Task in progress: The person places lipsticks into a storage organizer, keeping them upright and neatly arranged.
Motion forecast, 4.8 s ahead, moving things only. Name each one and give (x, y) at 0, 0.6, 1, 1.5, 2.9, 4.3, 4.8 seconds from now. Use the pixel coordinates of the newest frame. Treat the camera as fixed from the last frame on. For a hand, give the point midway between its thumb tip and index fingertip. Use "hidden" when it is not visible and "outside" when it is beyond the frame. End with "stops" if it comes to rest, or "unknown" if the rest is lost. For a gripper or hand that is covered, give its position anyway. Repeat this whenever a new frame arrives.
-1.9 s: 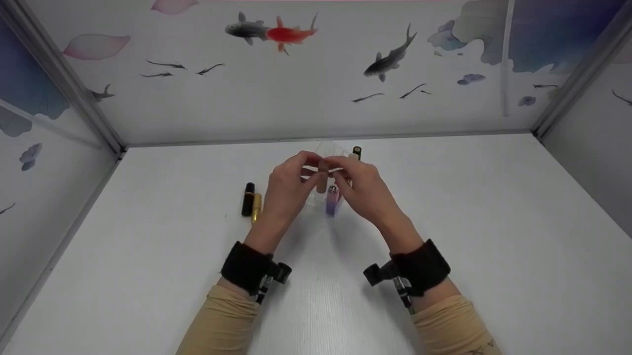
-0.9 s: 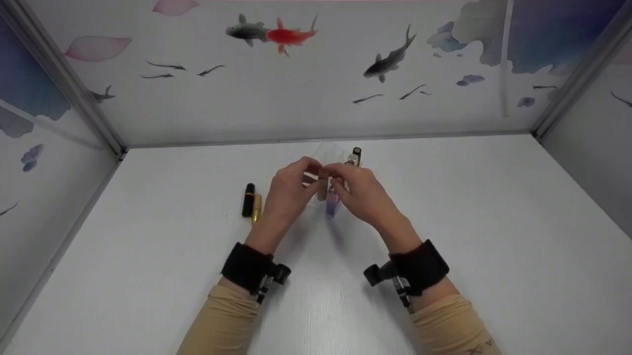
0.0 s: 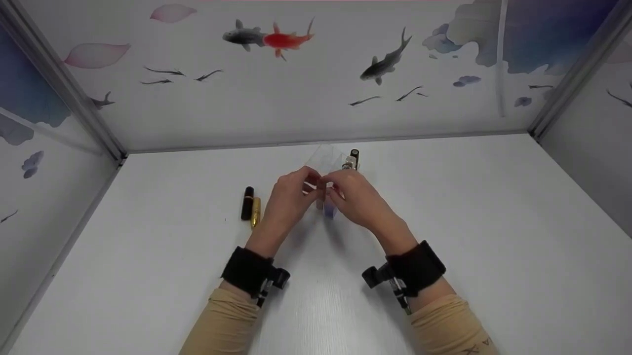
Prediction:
gold lipstick: (256, 212) (256, 212) (256, 213) (256, 213) (273, 215) (322, 156) (329, 159)
left hand: (327, 187) (325, 186) (297, 179) (261, 208) (274, 221) (327, 150) (333, 158)
right hand: (329, 187) (329, 187) (324, 181) (298, 196) (280, 217) (328, 150) (336, 150)

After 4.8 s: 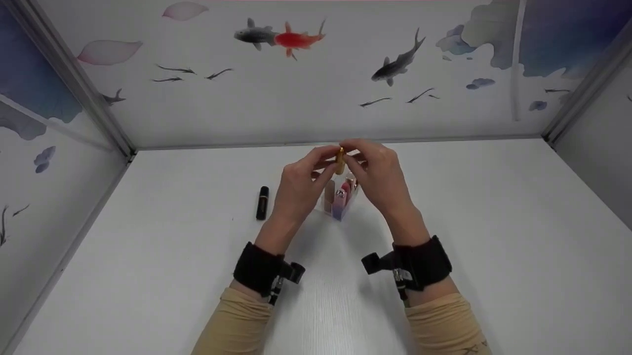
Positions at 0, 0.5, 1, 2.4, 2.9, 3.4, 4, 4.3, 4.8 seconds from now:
gold lipstick: (340, 162) (339, 172) (337, 179) hidden hidden hidden hidden (335, 183) (335, 183)
left hand: (343, 160) (341, 168) (340, 175) (336, 185) (335, 186) (313, 169) (263, 182) (264, 208) (264, 214)
right hand: (346, 152) (345, 160) (344, 170) (339, 180) (341, 179) (334, 174) (298, 192) (288, 207) (282, 209)

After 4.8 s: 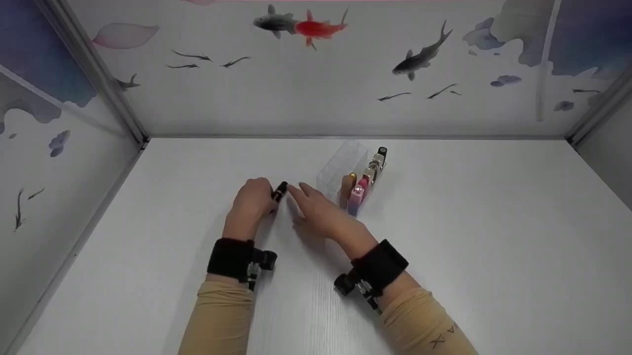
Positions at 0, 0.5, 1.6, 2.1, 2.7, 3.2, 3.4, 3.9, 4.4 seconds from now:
black lipstick with gold band: (278, 195) (288, 206) (340, 157) (351, 149) (364, 155) (363, 161) (362, 163) (360, 169) (360, 173)
left hand: (278, 207) (288, 209) (341, 157) (354, 146) (363, 151) (363, 160) (361, 161) (360, 166) (357, 171)
right hand: (296, 203) (302, 203) (347, 148) (357, 141) (365, 145) (366, 151) (367, 153) (365, 158) (362, 164)

